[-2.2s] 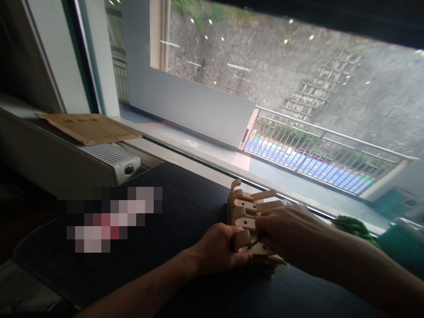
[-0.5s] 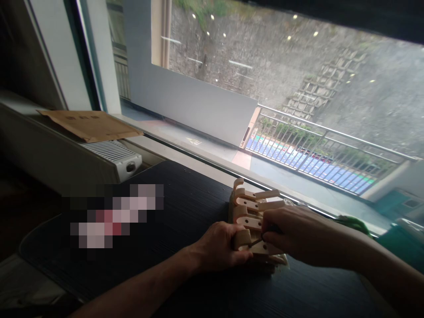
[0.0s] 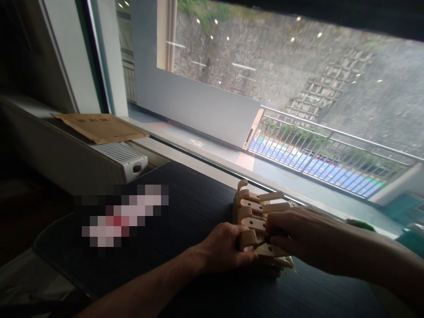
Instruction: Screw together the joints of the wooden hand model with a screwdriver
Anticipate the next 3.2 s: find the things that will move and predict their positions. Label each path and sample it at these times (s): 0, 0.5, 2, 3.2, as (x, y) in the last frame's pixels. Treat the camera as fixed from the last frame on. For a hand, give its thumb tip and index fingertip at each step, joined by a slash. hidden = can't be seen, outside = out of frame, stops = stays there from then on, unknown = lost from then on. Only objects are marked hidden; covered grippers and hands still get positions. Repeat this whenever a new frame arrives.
wooden hand model: (256, 225) (256, 225) (257, 225) (246, 223)
black-handled screwdriver: (268, 238) (272, 240) (269, 237) (270, 225)
right hand: (274, 238)/(275, 246) (277, 239)/(279, 248) (275, 236)/(271, 245) (282, 232)/(275, 234)

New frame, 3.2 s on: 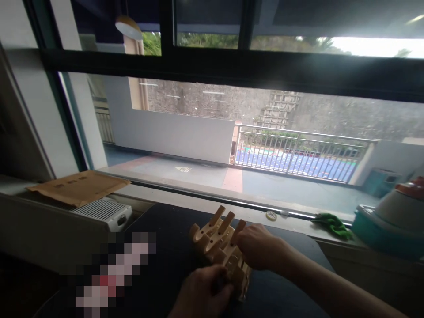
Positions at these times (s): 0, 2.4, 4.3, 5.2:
wooden hand model: (221, 250) (220, 287) hidden (221, 308)
black-handled screwdriver: (237, 246) (269, 306) outside outside
left hand: (231, 276)/(231, 265) (224, 273)/(229, 228) unknown
right hand: (246, 250)/(242, 253) (274, 314)/(268, 309) outside/(264, 316) outside

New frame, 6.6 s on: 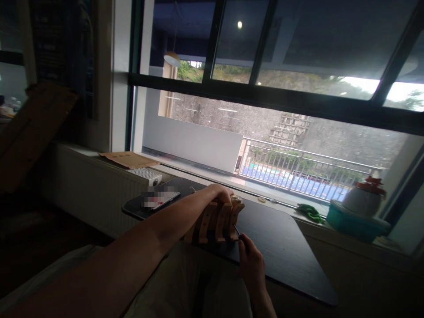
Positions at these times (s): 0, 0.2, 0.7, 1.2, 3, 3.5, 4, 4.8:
right hand: (242, 242)/(240, 234) (245, 244)/(239, 234) (242, 237)/(239, 236) (241, 237)/(238, 243) (240, 241)/(235, 236) (242, 240)/(238, 235) (241, 236)/(237, 233) (240, 235)/(238, 238)

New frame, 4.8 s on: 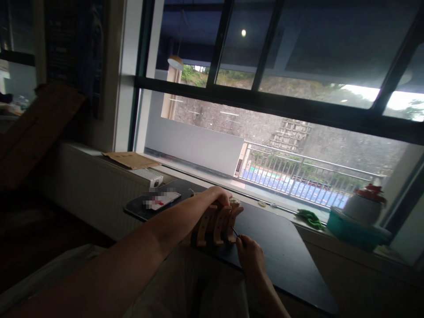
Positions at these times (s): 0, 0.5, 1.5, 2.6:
right hand: (240, 239)/(238, 242) (243, 243)/(237, 245) (231, 240)/(234, 239) (238, 238)/(233, 238)

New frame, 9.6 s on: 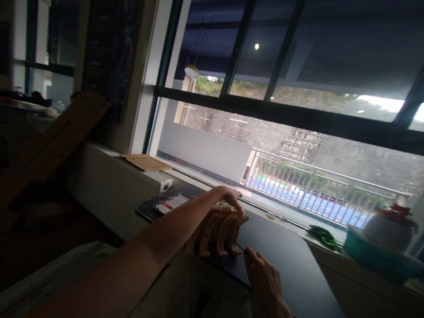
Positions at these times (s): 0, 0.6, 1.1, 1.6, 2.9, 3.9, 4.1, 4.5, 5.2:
left hand: (250, 192)/(249, 188) (234, 260)/(240, 254) (232, 259)/(239, 256) (202, 231)/(200, 229) (213, 222)/(210, 212) (210, 230)/(212, 216) (210, 230)/(212, 216) (210, 231)/(212, 216) (234, 231)/(240, 200)

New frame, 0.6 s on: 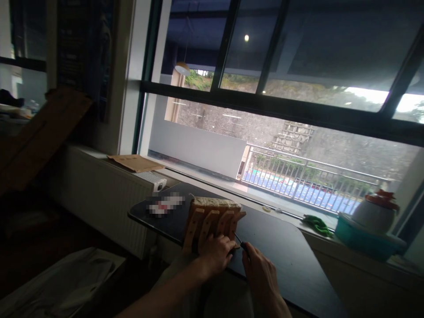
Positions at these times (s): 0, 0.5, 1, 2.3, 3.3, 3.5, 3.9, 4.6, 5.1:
wooden hand model: (213, 223) (214, 221) (215, 222) (216, 221) (217, 225) (217, 224) (217, 225) (217, 231) (221, 229)
left hand: (232, 255)/(239, 249) (231, 254)/(237, 251) (198, 230)/(197, 228) (209, 220)/(207, 210) (207, 228)/(209, 214) (207, 228)/(209, 213) (207, 229)/(208, 214) (231, 228)/(236, 196) (244, 212)/(244, 210)

